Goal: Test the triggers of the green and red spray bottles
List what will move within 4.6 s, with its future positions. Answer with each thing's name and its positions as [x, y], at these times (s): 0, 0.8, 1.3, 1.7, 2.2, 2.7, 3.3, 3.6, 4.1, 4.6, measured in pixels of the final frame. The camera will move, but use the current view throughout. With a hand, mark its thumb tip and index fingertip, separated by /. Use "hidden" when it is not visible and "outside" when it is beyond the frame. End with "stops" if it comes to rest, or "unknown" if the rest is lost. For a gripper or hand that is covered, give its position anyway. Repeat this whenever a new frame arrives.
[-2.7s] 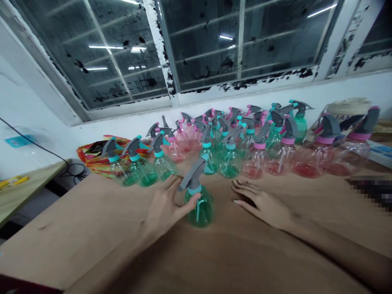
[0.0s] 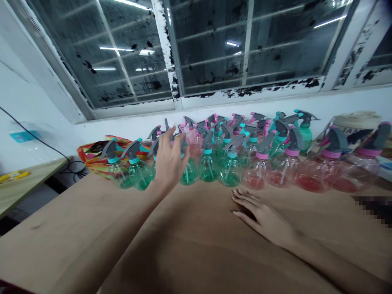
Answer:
green spray bottle: [208, 160] [208, 160] [204, 189] [210, 200] [210, 202] [210, 207] stops
left hand: [190, 148]/[187, 135] [210, 150]/[205, 141] [208, 176]/[202, 168] [226, 194]/[216, 164] [221, 192]/[232, 165] [226, 194]/[230, 183] [226, 189]/[226, 191] [222, 191]/[230, 188] [226, 191]/[234, 179] [229, 192]/[234, 185]

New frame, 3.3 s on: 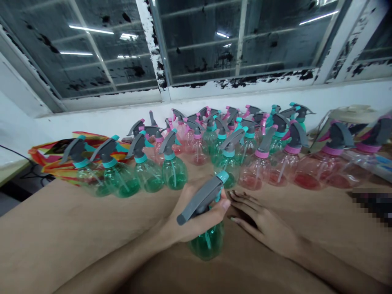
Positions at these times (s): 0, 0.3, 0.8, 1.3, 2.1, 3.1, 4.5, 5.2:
green spray bottle: [205, 222] [208, 221] [208, 221] [207, 223] [208, 220] [211, 234] [213, 231] [215, 230]
left hand: [227, 202]/[226, 203] [221, 202]/[230, 197] [226, 202]/[234, 186] [229, 204]/[235, 195] [225, 201]/[234, 187] [233, 215]/[234, 215] [234, 214]/[238, 196] [227, 209]/[232, 211]

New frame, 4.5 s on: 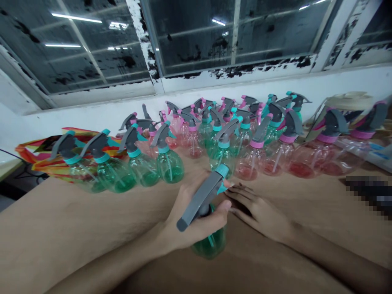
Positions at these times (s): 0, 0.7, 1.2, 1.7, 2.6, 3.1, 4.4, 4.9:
green spray bottle: [206, 221] [208, 220] [207, 219] [209, 220] [211, 221] [202, 218] [194, 156] [194, 154]
left hand: [226, 204]/[230, 186] [219, 200]/[224, 201] [214, 201]/[221, 201] unknown

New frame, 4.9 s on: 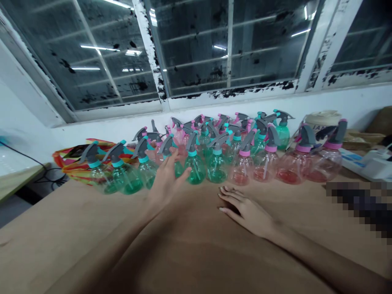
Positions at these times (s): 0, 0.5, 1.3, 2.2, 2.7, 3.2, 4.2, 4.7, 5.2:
green spray bottle: [217, 161] [217, 161] [217, 170] [188, 223] [191, 213] [194, 210] [197, 212] [195, 210] [193, 208]
left hand: [190, 168]/[183, 153] [209, 155]/[205, 150] [222, 168]/[206, 168] [196, 229]/[193, 177] [208, 205]/[215, 185] [209, 198]/[218, 187] [206, 201]/[215, 191] [207, 201]/[218, 189] [205, 198]/[208, 201]
right hand: [224, 211]/[219, 195] [223, 210]/[217, 195] [232, 201]/[230, 192] [233, 203]/[233, 192] [233, 204]/[231, 191] [232, 205]/[229, 193] [232, 207]/[226, 193] [230, 209]/[226, 194] [230, 209]/[225, 194]

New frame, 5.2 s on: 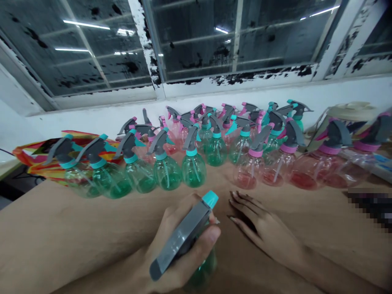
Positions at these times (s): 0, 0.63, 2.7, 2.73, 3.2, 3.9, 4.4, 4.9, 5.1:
green spray bottle: [194, 252] [193, 234] [190, 232] stops
left hand: [211, 227]/[215, 229] [206, 211]/[213, 186] [205, 212]/[211, 193] [204, 212]/[210, 194] [205, 208]/[206, 211] [207, 213]/[219, 192] [209, 215]/[215, 203] [212, 216]/[215, 202] [212, 223]/[214, 193]

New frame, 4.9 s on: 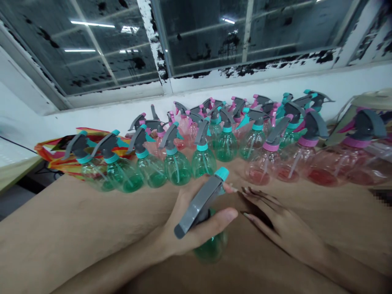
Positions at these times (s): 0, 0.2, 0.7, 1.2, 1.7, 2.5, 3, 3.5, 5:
green spray bottle: [206, 225] [207, 223] [219, 213] [233, 169] [232, 157] stops
red spray bottle with pink collar: [264, 158] [264, 158] [264, 158] [264, 158] [264, 158] [264, 158] [269, 168] [230, 256] hidden
left hand: [230, 210]/[233, 196] [230, 216]/[231, 187] [225, 199]/[226, 186] [247, 157]/[238, 156] [246, 143]/[236, 143] [234, 158]/[224, 140] [236, 233]/[236, 208] [275, 270]/[252, 190] unknown
right hand: [250, 216]/[242, 191] [250, 216]/[242, 191] [254, 218]/[244, 195] [297, 223]/[282, 206] [294, 224]/[282, 208] [277, 164]/[284, 149] [268, 172]/[280, 158] outside/[239, 239] [261, 224]/[251, 195]

